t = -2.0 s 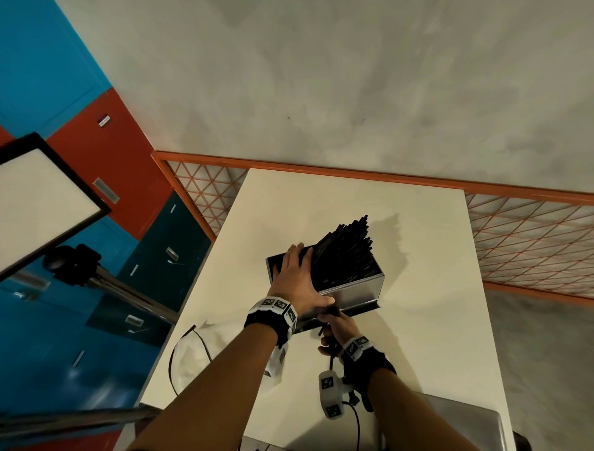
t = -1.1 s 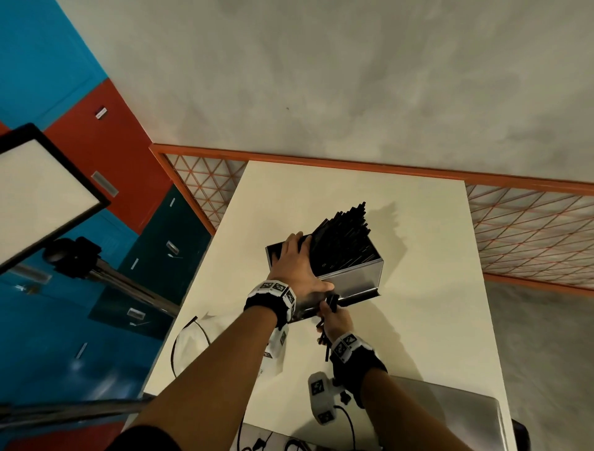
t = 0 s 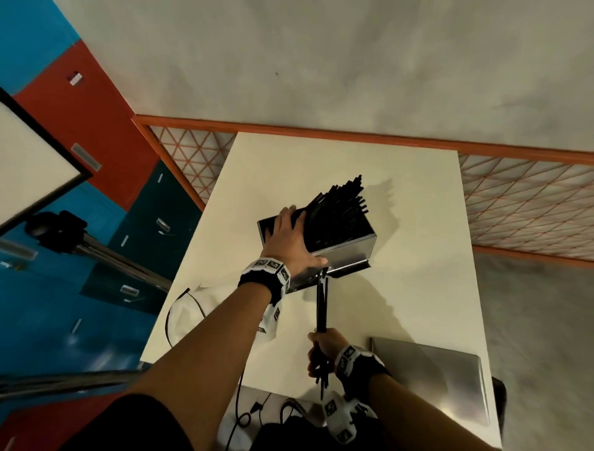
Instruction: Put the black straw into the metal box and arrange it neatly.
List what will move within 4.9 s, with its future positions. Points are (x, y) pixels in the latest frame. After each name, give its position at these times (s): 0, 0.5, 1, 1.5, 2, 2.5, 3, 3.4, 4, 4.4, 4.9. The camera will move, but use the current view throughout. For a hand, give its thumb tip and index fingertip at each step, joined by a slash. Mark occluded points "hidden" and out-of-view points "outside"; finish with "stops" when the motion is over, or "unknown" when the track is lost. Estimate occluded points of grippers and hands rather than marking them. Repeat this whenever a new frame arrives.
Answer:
large bunch of black straws: (334, 216) (339, 224) (346, 220) (333, 239) (337, 234) (334, 225) (339, 225) (331, 210) (337, 220) (340, 226) (325, 229)
small bundle of black straws: (322, 330) (348, 332) (387, 276) (326, 207) (317, 209) hidden hidden hidden hidden hidden hidden
single black straw: hidden hidden hidden (319, 288) (319, 288) (319, 288) (319, 288) (319, 288) (324, 329) (364, 290) (359, 207)
left hand: (327, 262)/(303, 211) (331, 270)/(304, 218) (336, 275)/(343, 234) (323, 227)/(324, 224) (314, 222)/(311, 218) (321, 234)/(303, 219) (336, 263)/(300, 209) (329, 247)/(298, 197) (333, 258)/(305, 204) (335, 264)/(310, 210) (332, 266)/(304, 217)
right hand: (308, 338)/(310, 349) (352, 351)/(357, 351) (404, 274)/(403, 275) (334, 209)/(344, 220) (325, 198)/(332, 195) (336, 190)/(334, 192) (345, 285)/(342, 292) (322, 279)/(318, 287) (320, 349)/(320, 354) (339, 287)/(338, 305) (326, 219)/(330, 225)

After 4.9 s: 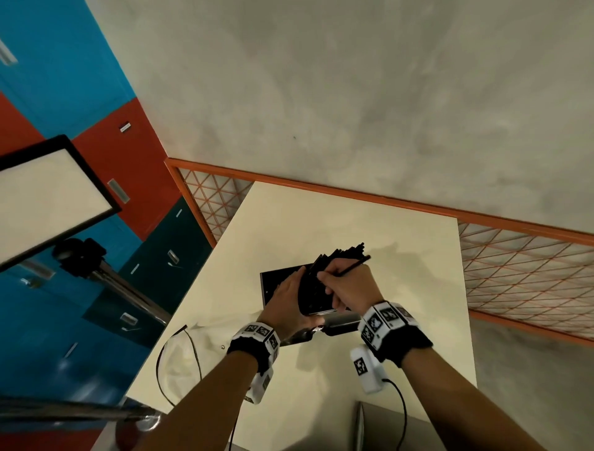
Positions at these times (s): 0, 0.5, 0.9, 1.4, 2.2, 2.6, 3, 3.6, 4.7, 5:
large bunch of black straws: (321, 282) (332, 280) (331, 280) (332, 281) (335, 281) (329, 283) stops
left hand: (324, 319)/(302, 268) (320, 307)/(302, 268) (312, 308)/(301, 266) (313, 309)/(317, 266) (306, 310)/(309, 267) (310, 309)/(308, 265) (309, 311)/(312, 263) (319, 304)/(316, 267) (306, 312)/(306, 264) (313, 309)/(310, 263)
right hand: (320, 274)/(324, 281) (360, 241)/(357, 253) (363, 247)/(368, 236) (359, 254)/(356, 249) (370, 249)/(372, 241) (349, 254)/(348, 253) (354, 252)/(350, 252) (349, 260)/(340, 262) (351, 262)/(348, 255) (352, 262)/(345, 262)

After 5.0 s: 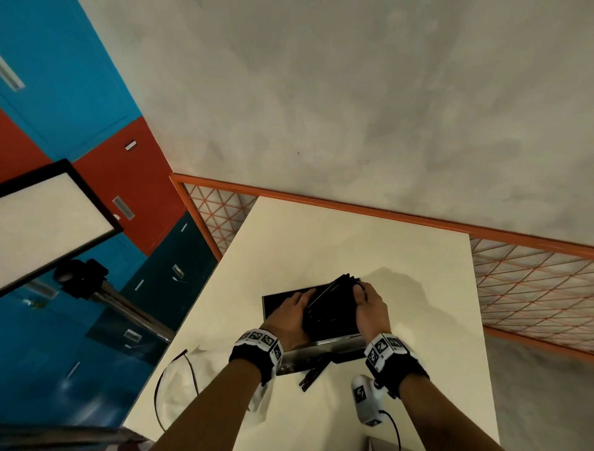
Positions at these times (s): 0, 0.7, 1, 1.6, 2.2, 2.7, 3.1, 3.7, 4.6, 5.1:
metal box: (321, 328) (319, 329) (320, 329) (321, 330) (321, 331) (320, 325) (319, 310) (318, 309) (318, 318) (319, 324)
large bunch of black straws: (332, 309) (335, 305) (337, 307) (343, 305) (329, 308) (331, 301) (333, 286) (334, 286) (334, 295) (336, 308)
small bundle of black straws: (314, 375) (314, 375) (314, 375) (314, 375) (314, 375) (314, 375) (314, 375) (311, 377) (328, 423) (350, 405)
left hand: (318, 337)/(314, 286) (327, 332)/(320, 287) (328, 337)/(325, 290) (327, 330)/(327, 291) (333, 343)/(315, 286) (331, 338)/(313, 281) (326, 321)/(311, 272) (326, 320)/(311, 271) (328, 331)/(312, 279) (331, 346)/(314, 288)
right hand: (358, 286)/(351, 286) (356, 271)/(346, 282) (359, 275)/(346, 291) (368, 278)/(356, 281) (347, 286)/(347, 276) (357, 284)/(353, 274) (326, 365)/(325, 380) (313, 362)/(309, 359) (324, 434)/(322, 443) (368, 406)/(365, 402)

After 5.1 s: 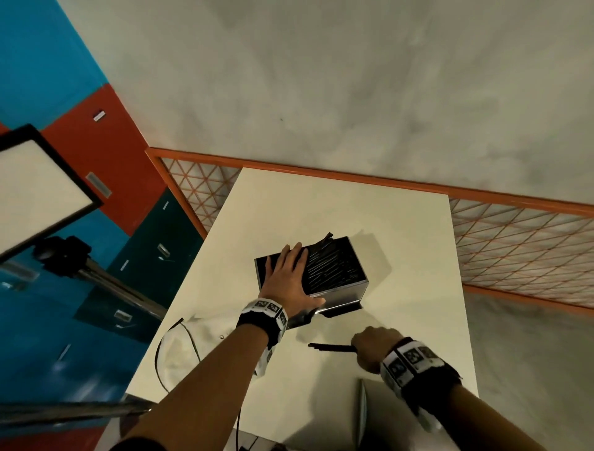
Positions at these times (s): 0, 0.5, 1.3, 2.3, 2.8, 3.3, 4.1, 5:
large bunch of black straws: (328, 265) (309, 271) (317, 267) (313, 282) (317, 291) (315, 290) (315, 289) (321, 300)
small bundle of black straws: (345, 349) (317, 257) hidden hidden hidden hidden hidden hidden
left hand: (325, 299)/(306, 249) (310, 287)/(303, 257) (321, 289)/(297, 256) (330, 309)/(312, 270) (333, 320)/(313, 273) (333, 320)/(312, 281) (331, 316)/(311, 283) (331, 323)/(312, 286)
right hand: (361, 348)/(358, 346) (329, 269)/(335, 273) (331, 233)/(331, 227) (316, 275)/(324, 280) (321, 284)/(326, 287) (312, 284)/(314, 277) (312, 275)/(318, 269) (307, 279)/(301, 267)

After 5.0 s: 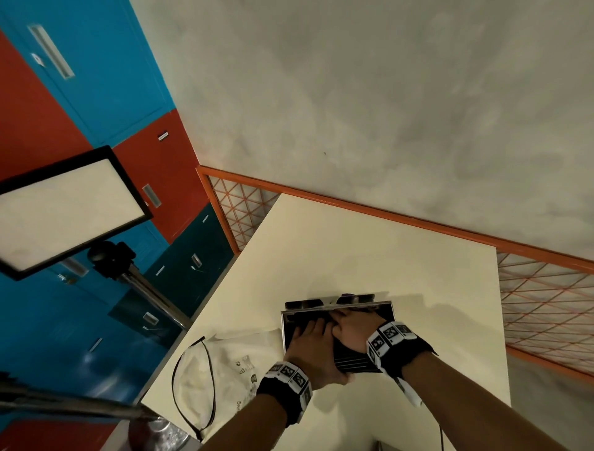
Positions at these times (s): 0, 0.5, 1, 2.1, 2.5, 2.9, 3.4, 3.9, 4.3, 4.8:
left hand: (351, 375)/(336, 329) (350, 370)/(334, 324) (350, 372)/(332, 324) (351, 373)/(332, 326) (352, 375)/(334, 321) (353, 376)/(338, 320) (348, 374)/(338, 323) (341, 374)/(329, 320) (341, 375)/(328, 319) (341, 375)/(332, 323)
right hand: (332, 321)/(327, 306) (332, 320)/(329, 316) (335, 315)/(333, 311) (332, 319)/(326, 308) (334, 322)/(324, 314) (330, 325)/(333, 316) (364, 374)/(332, 312) (362, 374)/(334, 319) (357, 376)/(332, 314) (349, 380)/(339, 327)

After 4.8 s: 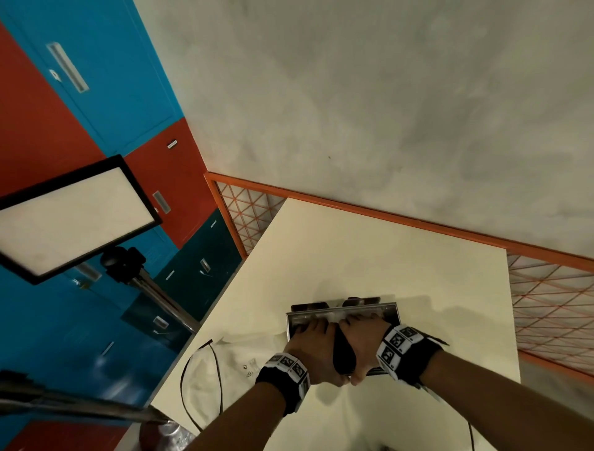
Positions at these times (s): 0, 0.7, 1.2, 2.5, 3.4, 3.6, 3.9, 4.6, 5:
left hand: (347, 378)/(337, 326) (347, 373)/(336, 330) (351, 379)/(335, 326) (352, 375)/(335, 331) stops
right hand: (355, 384)/(344, 330) (344, 381)/(340, 334) (347, 374)/(338, 337) (347, 379)/(348, 333) (342, 377)/(344, 332) (344, 374)/(348, 330) (344, 374)/(348, 330) (347, 381)/(346, 329) (344, 381)/(357, 347)

